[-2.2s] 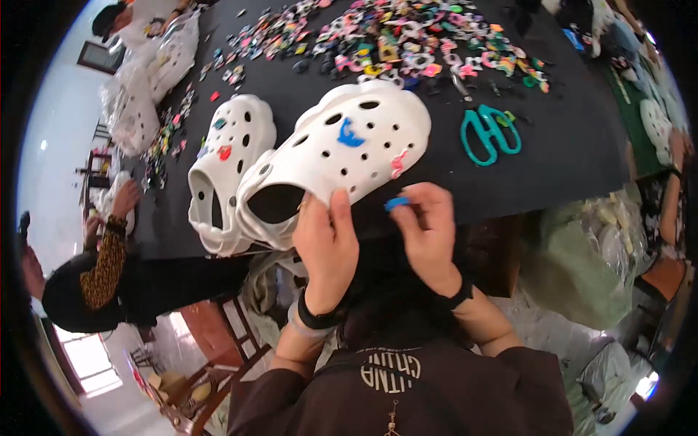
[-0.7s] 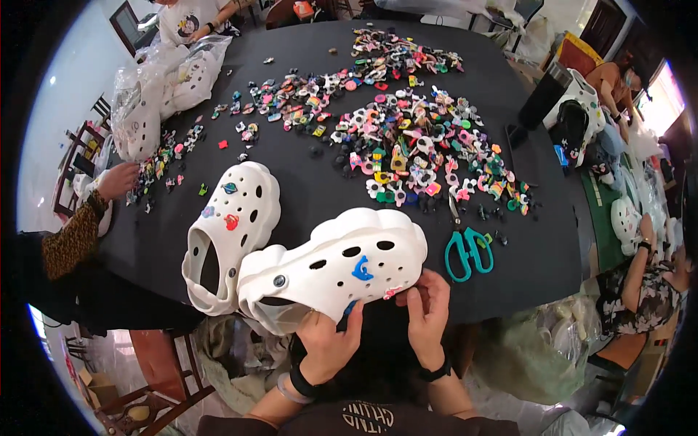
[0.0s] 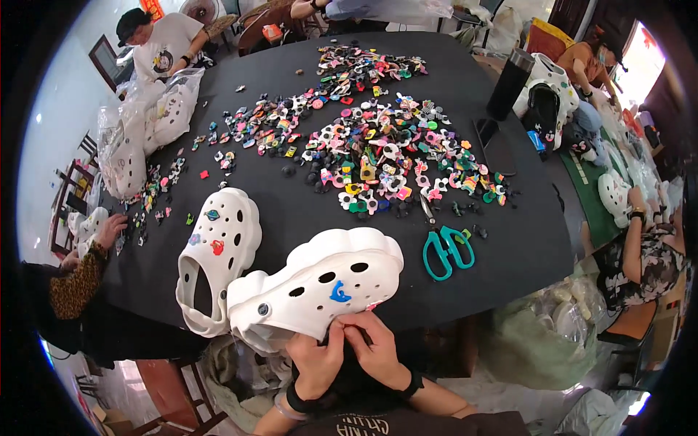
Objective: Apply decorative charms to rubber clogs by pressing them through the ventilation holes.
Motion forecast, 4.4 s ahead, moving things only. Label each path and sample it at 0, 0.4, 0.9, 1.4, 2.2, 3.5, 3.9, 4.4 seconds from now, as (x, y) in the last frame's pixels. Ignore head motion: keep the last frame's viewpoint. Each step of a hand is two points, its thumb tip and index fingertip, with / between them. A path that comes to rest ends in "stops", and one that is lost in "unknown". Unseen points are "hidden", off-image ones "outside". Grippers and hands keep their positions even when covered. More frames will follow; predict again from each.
left hand: (333, 321)/(331, 314) (337, 319)/(333, 314) (347, 323)/(342, 316) (364, 320)/(348, 316) (357, 313)/(338, 300) (347, 315)/(340, 309) (342, 313)/(335, 299) (346, 314)/(337, 310)
right hand: (344, 328)/(343, 316) (345, 329)/(350, 317) (359, 323)/(359, 321) (373, 316)/(343, 284) (361, 307)/(322, 273) (353, 322)/(354, 308) (355, 317)/(354, 302) (359, 320)/(350, 308)

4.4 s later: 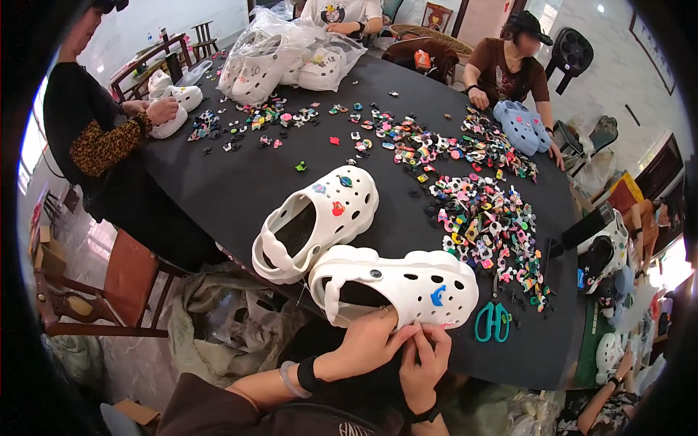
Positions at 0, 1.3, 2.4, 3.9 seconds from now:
white clog with blue dolphin and pink charms: (395, 289) (376, 284) (234, 45) (401, 231)
white clog with planet and red charms: (320, 221) (320, 221) (320, 221) (490, 302)
blue flower charm: hidden hidden (212, 79) (444, 256)
left hand: (412, 328)/(400, 321) (401, 329)/(397, 315) (241, 122)/(234, 108) (447, 319)/(437, 290)
right hand: (409, 339)/(416, 325) (401, 333)/(416, 325) (418, 345)/(418, 336) (486, 384)/(514, 351)

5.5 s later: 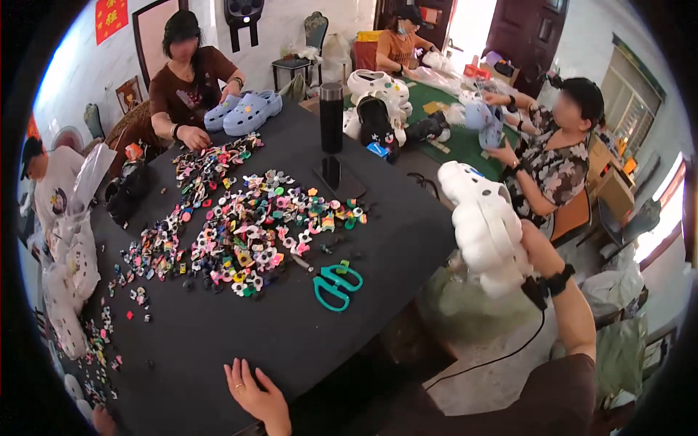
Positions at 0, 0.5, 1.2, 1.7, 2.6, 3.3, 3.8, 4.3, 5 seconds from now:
white clog with blue dolphin and pink charms: (482, 227) (434, 143) stops
white clog with planet and red charms: (504, 213) (464, 165) stops
left hand: (256, 374)/(243, 365) (253, 375)/(241, 364) outside outside outside outside outside outside unknown
right hand: (506, 228)/(493, 225) (432, 175)/(428, 170) (296, 364)/(289, 360) (296, 359)/(290, 357) (297, 343)/(293, 338) (304, 354)/(299, 356) (305, 357)/(300, 358) (301, 363)/(296, 361) outside/(249, 371)

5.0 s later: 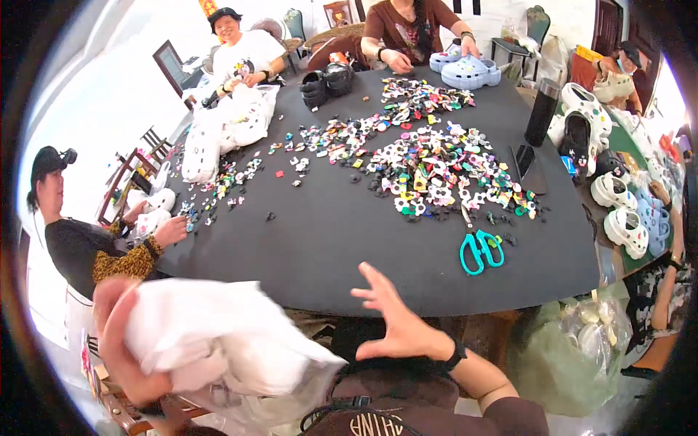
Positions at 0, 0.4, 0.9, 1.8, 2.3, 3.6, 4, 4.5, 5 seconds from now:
clear plastic shoe bag: (229, 343) (376, 258) (396, 247) (361, 262) (364, 280) (197, 236) (220, 252) (435, 308) (664, 129)
white clog with purple bow and yellow charms: (218, 354) (354, 279) (380, 272) (376, 323) (388, 358) (370, 253) (335, 246) (346, 249) (352, 252)
white clog with 'I love cats' charm: (229, 311) (407, 222) (401, 212) (395, 246) (412, 275) (421, 202) (383, 207) (393, 210) (393, 210)
left hand: (177, 364)/(129, 287) (419, 188)/(429, 155) (304, 260)/(291, 243) (265, 255)/(273, 264) (240, 265)/(253, 266) (155, 308)/(136, 283) (263, 306)/(250, 273) (386, 394)/(412, 379) (340, 287)/(347, 279)
right hand: (355, 356)/(364, 266) (412, 304)/(399, 281) (483, 297)/(482, 284) (437, 302)/(406, 277) (470, 351)/(436, 330) (414, 259)/(417, 216) (366, 295)/(381, 259) (466, 346)/(459, 335) (650, 202)/(653, 201)

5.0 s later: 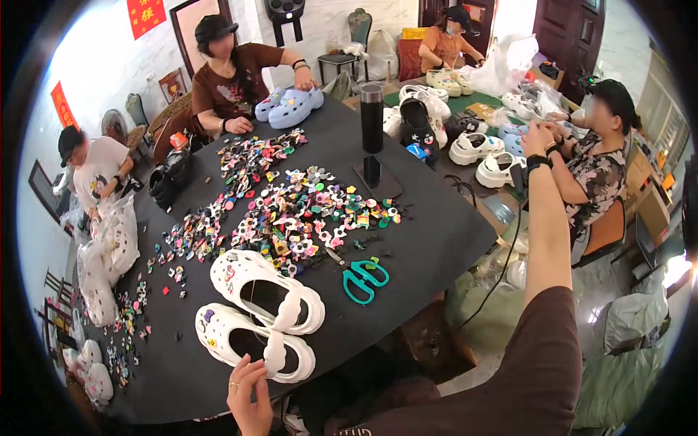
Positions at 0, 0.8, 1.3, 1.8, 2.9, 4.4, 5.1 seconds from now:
white clog with purple bow and yellow charms: (253, 343) (251, 343) (206, 333) (206, 333) (221, 314) (198, 298) (198, 298)
white clog with 'I love cats' charm: (265, 291) (265, 291) (253, 326) (251, 332) (270, 349) (261, 347) (267, 360)
teal-handled scissors: (360, 276) (360, 276) (360, 276) (360, 276) (360, 276) (358, 275) (430, 230)
left hand: (262, 377)/(262, 369) (290, 373)/(269, 360) (170, 382)/(170, 367) (222, 368)/(210, 364) (189, 376)/(172, 347) (264, 366)/(251, 379) (264, 391)/(252, 383)
right hand: (515, 135)/(519, 133) (325, 299)/(321, 277) (307, 390)/(290, 373) (318, 352)/(313, 336) (273, 400)/(275, 367) (366, 289)/(373, 267) (426, 247)/(430, 233)

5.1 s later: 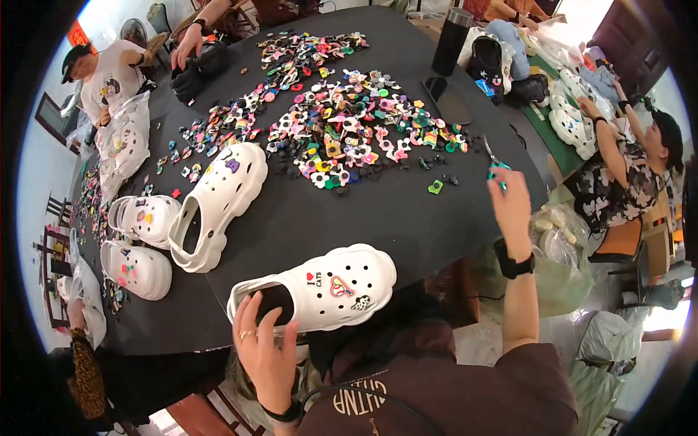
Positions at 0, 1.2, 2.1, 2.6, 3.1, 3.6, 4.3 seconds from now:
white clog with purple bow and yellow charms: (218, 204) (218, 204) (218, 204) (220, 204) (228, 218) (236, 224) (194, 198)
white clog with 'I love cats' charm: (316, 291) (230, 280) (232, 272) (271, 265) (273, 274) (291, 279) (316, 299)
left hand: (291, 326)/(279, 316) (209, 318)/(189, 306) (204, 306)/(190, 299) (192, 226)/(184, 223) (197, 268)/(192, 246) (239, 260)/(232, 268) (158, 216)/(169, 199)
right hand: (489, 186)/(496, 174) (341, 264)/(296, 242) (317, 251)/(304, 184) (319, 230)/(328, 211) (329, 260)/(342, 212) (335, 276)/(345, 226) (352, 304)/(348, 254)

